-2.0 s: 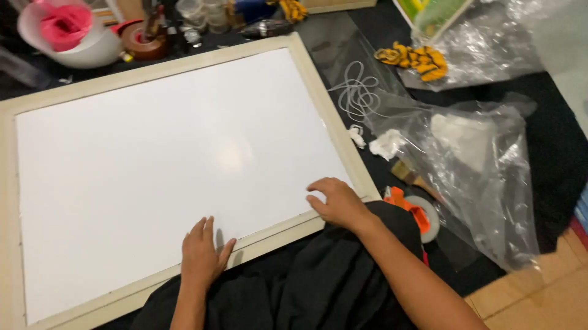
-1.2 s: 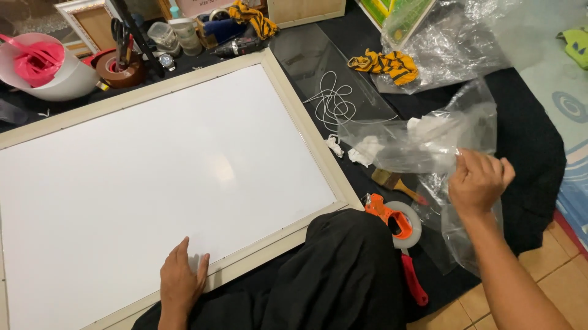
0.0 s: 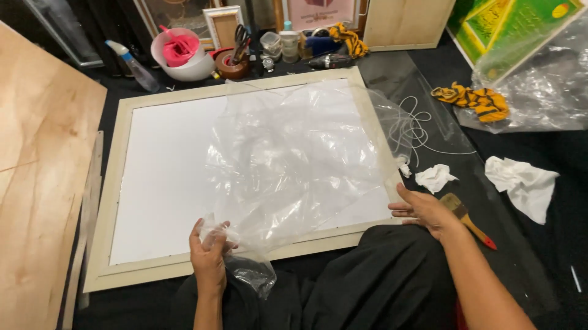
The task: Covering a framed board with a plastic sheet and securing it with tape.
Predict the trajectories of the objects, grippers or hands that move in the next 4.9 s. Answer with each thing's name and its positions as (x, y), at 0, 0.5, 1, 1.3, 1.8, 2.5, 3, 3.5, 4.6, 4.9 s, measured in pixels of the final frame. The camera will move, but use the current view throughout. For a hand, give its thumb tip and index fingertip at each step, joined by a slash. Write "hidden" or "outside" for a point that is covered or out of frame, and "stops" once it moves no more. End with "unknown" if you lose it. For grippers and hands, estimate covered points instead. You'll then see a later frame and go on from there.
large clear plastic sheet: (294, 165) (285, 185) (289, 179) (311, 174) (524, 97) (493, 155) stops
small crinkled clear plastic sheet: (537, 87) (537, 87) (537, 87) (576, 65) (537, 52) (434, 19) (251, 164) (218, 225) (264, 270) (255, 281)
left hand: (221, 234)/(204, 219) (201, 242)/(206, 240) (221, 226)/(231, 217) (261, 206)/(271, 195) (554, 177)/(555, 175) (370, 81)/(359, 70) (216, 169)/(223, 164) (155, 277)/(159, 274) outside outside
right hand: (402, 187)/(394, 198) (448, 150)/(463, 148) (550, 123)/(555, 120) (571, 112)/(568, 109) unknown

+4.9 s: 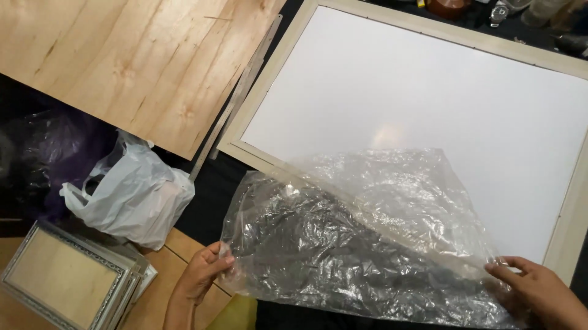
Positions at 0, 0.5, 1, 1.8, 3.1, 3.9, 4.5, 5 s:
small crinkled clear plastic sheet: (358, 238) (368, 228) (378, 218) (518, 159) (506, 150) (522, 160) (518, 155) (516, 153)
left hand: (232, 261)/(230, 259) (206, 231)/(207, 239) (228, 209)/(232, 218) (338, 57)/(326, 59) (378, 186)/(374, 182) (382, 193)/(379, 188) stops
right hand: (488, 267)/(495, 271) (520, 256)/(504, 264) (539, 251)/(522, 254) (563, 323)/(560, 318) (545, 247)/(564, 248) (560, 275)/(578, 277) (562, 275)/(581, 276) (570, 273)/(580, 276)

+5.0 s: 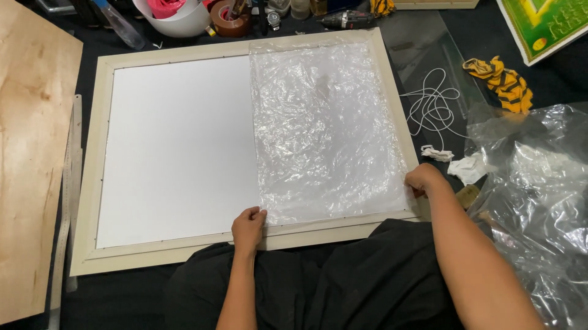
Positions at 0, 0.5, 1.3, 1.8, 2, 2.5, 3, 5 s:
small crinkled clear plastic sheet: (326, 130) (311, 140) (240, 253) (243, 262) (250, 253) (260, 245) (263, 234) outside
left hand: (265, 213)/(260, 212) (243, 206)/(242, 206) (79, 285)/(83, 282) (160, 221)/(140, 199) (279, 193)/(268, 169) (269, 162)/(254, 161) (256, 132)/(247, 135) outside
right hand: (409, 186)/(415, 183) (394, 179)/(395, 181) (269, 194)/(262, 177) (278, 204)/(276, 203) (280, 212)/(279, 213) (302, 225)/(295, 226) (319, 249)/(311, 244) unknown

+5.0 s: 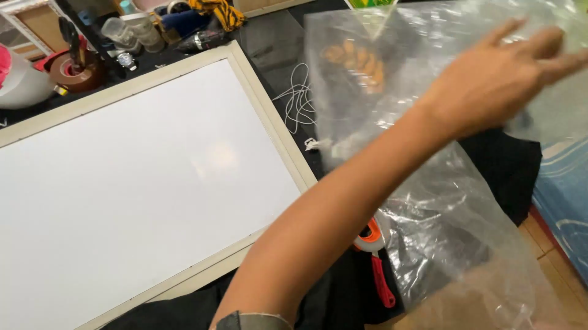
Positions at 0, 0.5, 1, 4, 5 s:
large clear plastic sheet: hidden (440, 271) (233, 246) outside (93, 224)
small crinkled clear plastic sheet: (441, 64) (372, 198) stops
left hand: (535, 75)/(575, 51) (367, 327)/(385, 290) (80, 305)/(102, 295) unknown

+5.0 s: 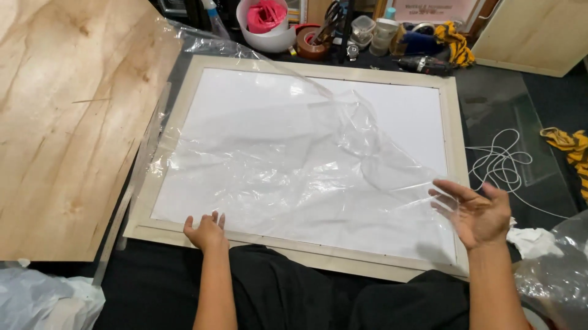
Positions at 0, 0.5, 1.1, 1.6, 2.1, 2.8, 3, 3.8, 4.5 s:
large clear plastic sheet: (285, 160) (298, 176) (292, 174) (304, 162) (302, 178) (295, 172) (293, 165) (302, 168) (298, 168)
left hand: (207, 219)/(191, 218) (204, 224)/(200, 222) (200, 223)/(198, 221) (199, 224)/(199, 220) (194, 249)/(198, 252) (191, 259)/(197, 261) (191, 246)/(197, 237) (195, 240)/(198, 233) (197, 231)/(200, 225)
right hand: (489, 187)/(441, 181) (422, 216)/(422, 223) (433, 197)/(428, 184) (452, 160)/(416, 182) (432, 129)/(430, 123) (423, 131)/(416, 151) (411, 135)/(406, 142) (435, 147)/(444, 123) (428, 191)/(424, 191)

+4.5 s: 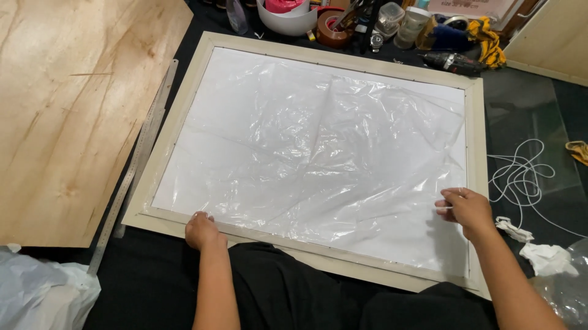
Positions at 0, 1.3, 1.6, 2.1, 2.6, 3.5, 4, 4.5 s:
large clear plastic sheet: (312, 160) (319, 155) (313, 149) (310, 152) (316, 156) (312, 166) (324, 159) (324, 159)
left hand: (200, 217)/(202, 212) (279, 199)/(244, 182) (279, 193)/(244, 179) (281, 192)/(247, 177) (280, 195)/(246, 177) (207, 201)/(170, 186) (166, 208)/(142, 205) (153, 205)/(149, 208)
right hand: (447, 195)/(442, 196) (460, 234)/(460, 232) (456, 252)/(455, 250) (461, 247)/(471, 251) (471, 229)/(474, 235) unknown

